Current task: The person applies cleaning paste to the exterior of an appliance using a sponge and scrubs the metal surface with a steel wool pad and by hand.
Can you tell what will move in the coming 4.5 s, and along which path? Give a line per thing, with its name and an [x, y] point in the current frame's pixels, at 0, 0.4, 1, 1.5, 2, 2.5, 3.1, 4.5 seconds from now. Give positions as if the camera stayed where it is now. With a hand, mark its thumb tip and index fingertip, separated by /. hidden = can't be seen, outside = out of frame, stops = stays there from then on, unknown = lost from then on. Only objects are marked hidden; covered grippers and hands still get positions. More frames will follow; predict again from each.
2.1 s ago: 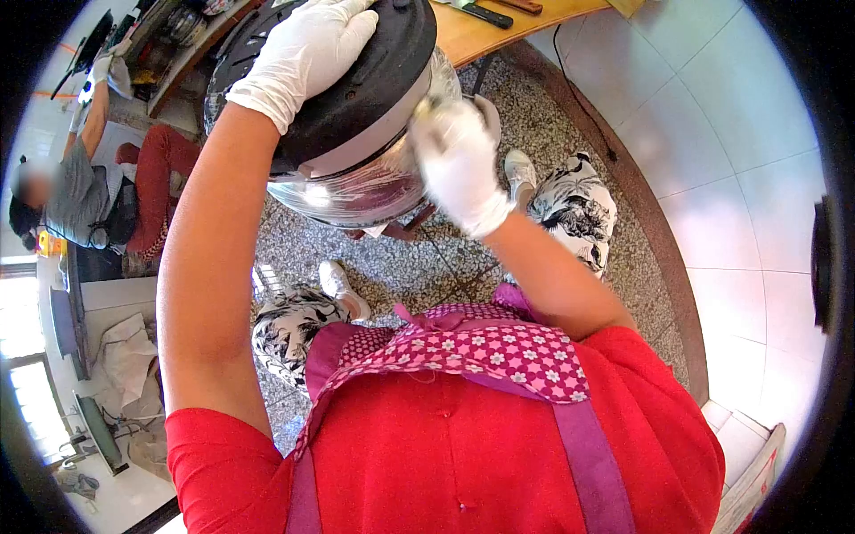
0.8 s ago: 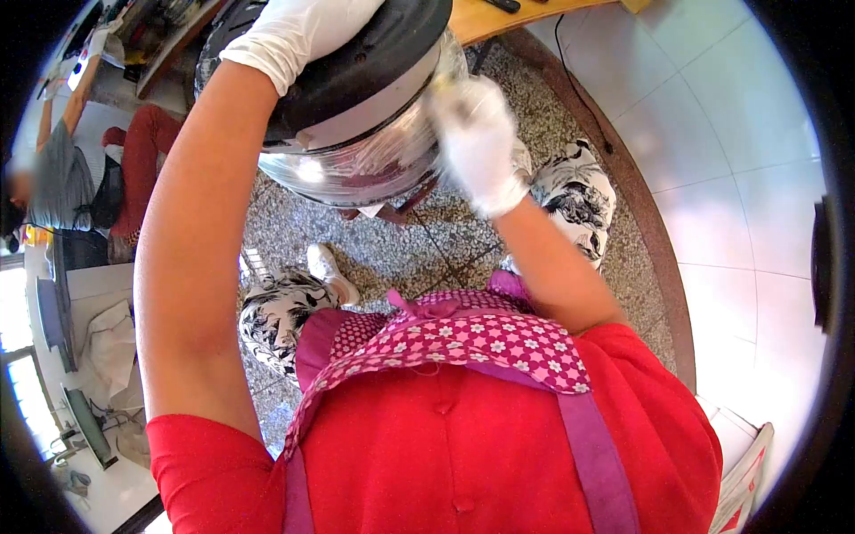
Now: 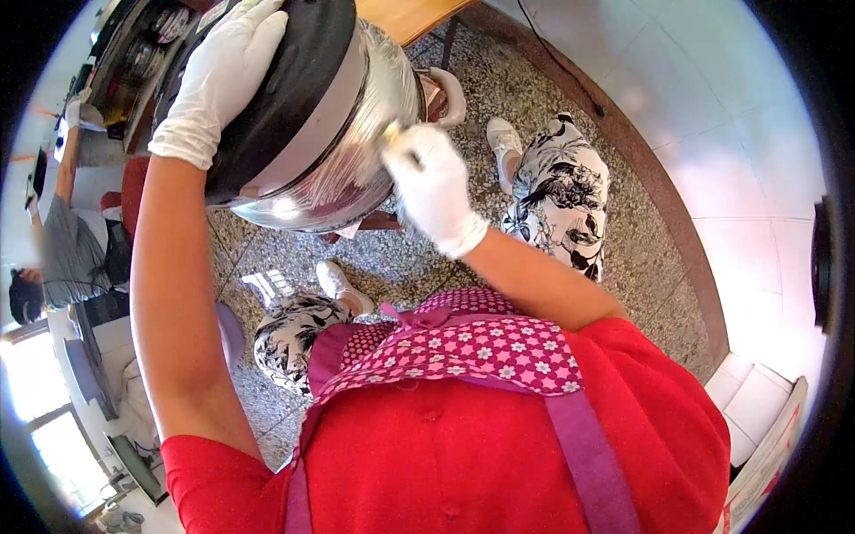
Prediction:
steel wool pad: [393, 142] [412, 76] [416, 76] [407, 53] [394, 31] [387, 27] [379, 24] [424, 116]
right hand: [386, 150]/[395, 155] [406, 68]/[410, 94] [395, 110]/[416, 63] [392, 67]/[408, 52] [388, 38]/[394, 34] [367, 26]/[372, 29] [361, 46]/[364, 30] [385, 129]/[434, 93]

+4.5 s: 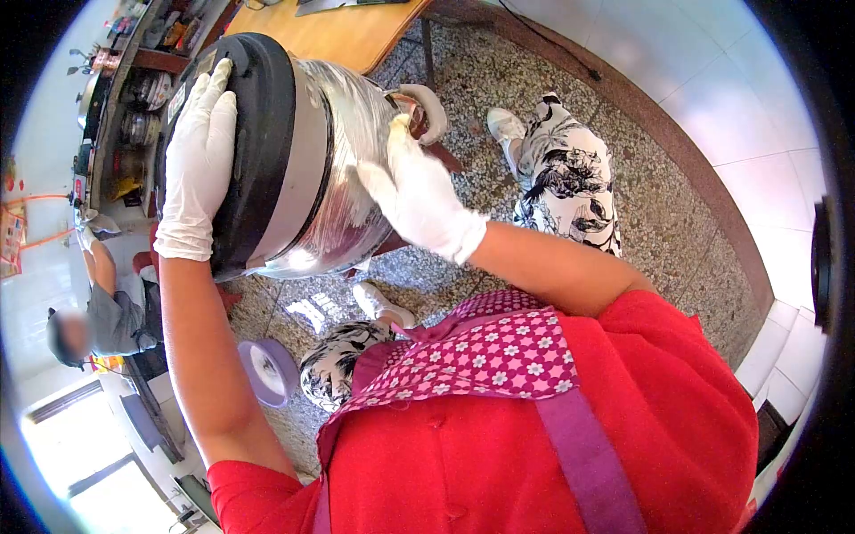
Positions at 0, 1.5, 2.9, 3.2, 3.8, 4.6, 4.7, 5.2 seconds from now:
steel wool pad: [397, 142] [400, 167] hidden [357, 80] [323, 52] [290, 49] [305, 59] [395, 132]
right hand: [360, 166]/[402, 115] [400, 198]/[409, 144] [302, 59]/[302, 67] [363, 128]/[354, 91] [331, 73]/[318, 71] [292, 57]/[302, 73] [280, 61]/[290, 82] [378, 176]/[390, 123]

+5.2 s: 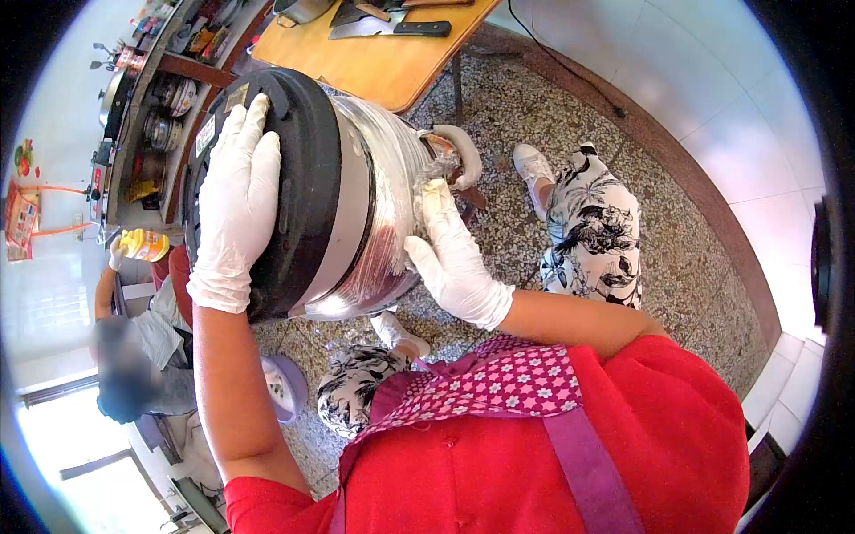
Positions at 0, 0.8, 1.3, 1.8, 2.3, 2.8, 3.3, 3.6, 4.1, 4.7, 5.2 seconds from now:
steel wool pad: [433, 184] [371, 107] [419, 200] [397, 217] [414, 169] [431, 163] [446, 221] [452, 188] [454, 192] [451, 193] [448, 195]
right hand: [415, 227]/[429, 175] [371, 156]/[364, 124] [389, 245]/[423, 183] [380, 276]/[383, 231] [396, 226]/[414, 168] [421, 183]/[420, 175] [427, 195]/[419, 200] [432, 172]/[431, 171] [431, 168]/[425, 169] [437, 175]/[437, 173] [427, 171]/[424, 169]

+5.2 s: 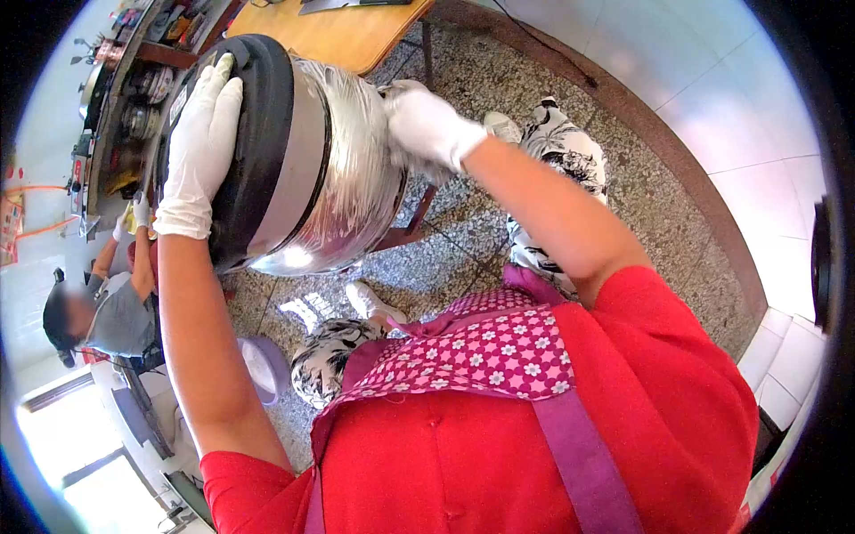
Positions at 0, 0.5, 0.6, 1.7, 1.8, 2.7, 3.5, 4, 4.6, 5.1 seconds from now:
steel wool pad: [412, 150] [396, 139] [392, 121] [342, 169] [338, 134] [333, 88] [354, 129] [341, 121] [367, 186] [351, 184]
left hand: [231, 83]/[223, 58] [227, 85]/[222, 57] [230, 83]/[223, 57] [232, 82]/[225, 57] [229, 83]/[224, 57] [233, 83]/[224, 57] [230, 83]/[224, 56] [241, 98]/[232, 71] [178, 169]/[173, 128] [295, 264]/[306, 246]
right hand: [390, 126]/[388, 126] [390, 147]/[384, 135] [391, 137]/[385, 128] [340, 222]/[339, 176] [335, 195]/[334, 149] [328, 132]/[330, 97] [365, 169]/[346, 147] [353, 158]/[337, 141] [367, 210]/[358, 160] [346, 195]/[333, 173]

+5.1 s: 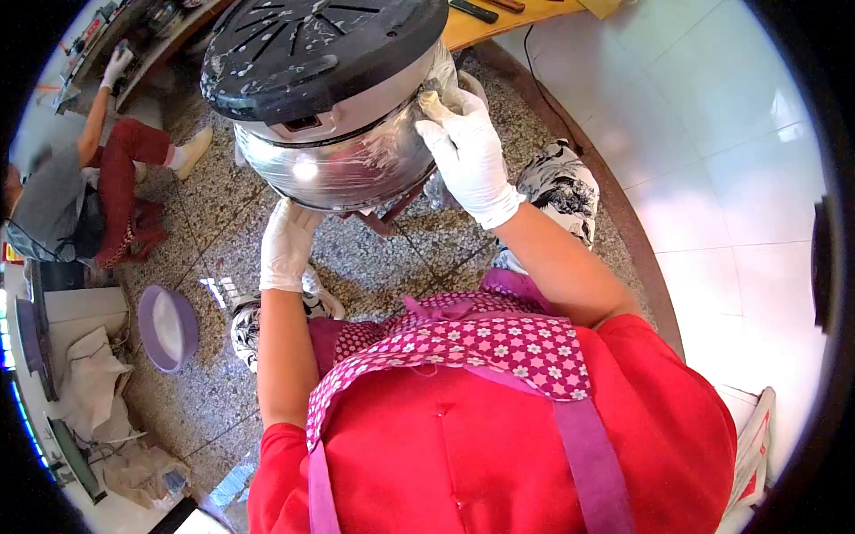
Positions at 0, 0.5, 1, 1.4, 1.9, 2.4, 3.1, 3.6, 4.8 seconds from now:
steel wool pad: [430, 117] [371, 148] [381, 143] [352, 150] [412, 121] [389, 129] [362, 147] [374, 173] [429, 153]
left hand: [283, 199]/[297, 188] [278, 178]/[297, 160] stops
right hand: [418, 126]/[420, 100] [374, 161]/[375, 149] [393, 147]/[395, 146] [356, 157]/[371, 164] [401, 109]/[411, 125] [383, 122]/[395, 128] [365, 147]/[371, 147] [372, 171]/[378, 167] [435, 136]/[432, 131]

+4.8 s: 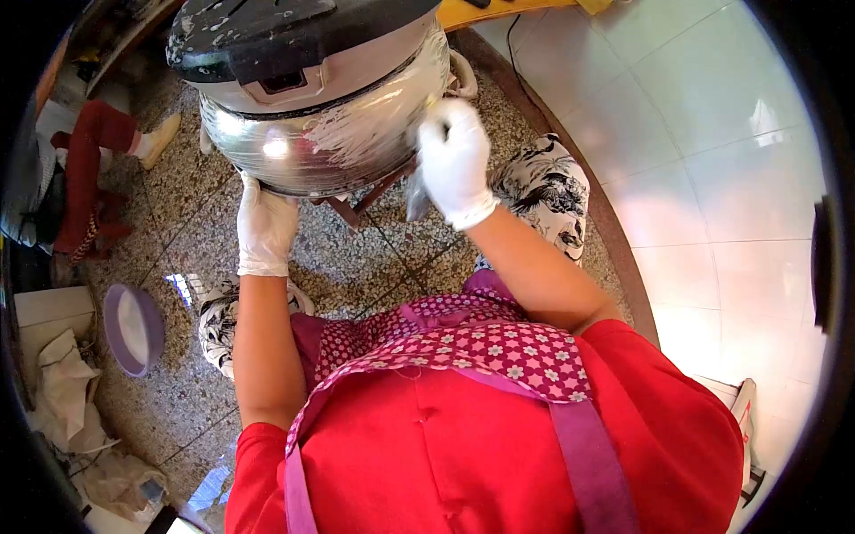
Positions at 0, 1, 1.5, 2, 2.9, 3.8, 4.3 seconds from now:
steel wool pad: [419, 140] [406, 188] [379, 135] [429, 109] [436, 136] [410, 150] [442, 131]
left hand: [244, 169]/[265, 149] [422, 227]/[402, 172] [349, 195]/[380, 147] [430, 142]/[447, 108] [409, 163]/[429, 133] [381, 172]/[405, 151] [422, 147]/[433, 127]
right hand: [427, 122]/[424, 116] [401, 129]/[391, 129] [456, 69]/[453, 53] [452, 74]/[441, 51] [447, 72]/[438, 51] [450, 78]/[437, 53] [446, 73]/[436, 50]

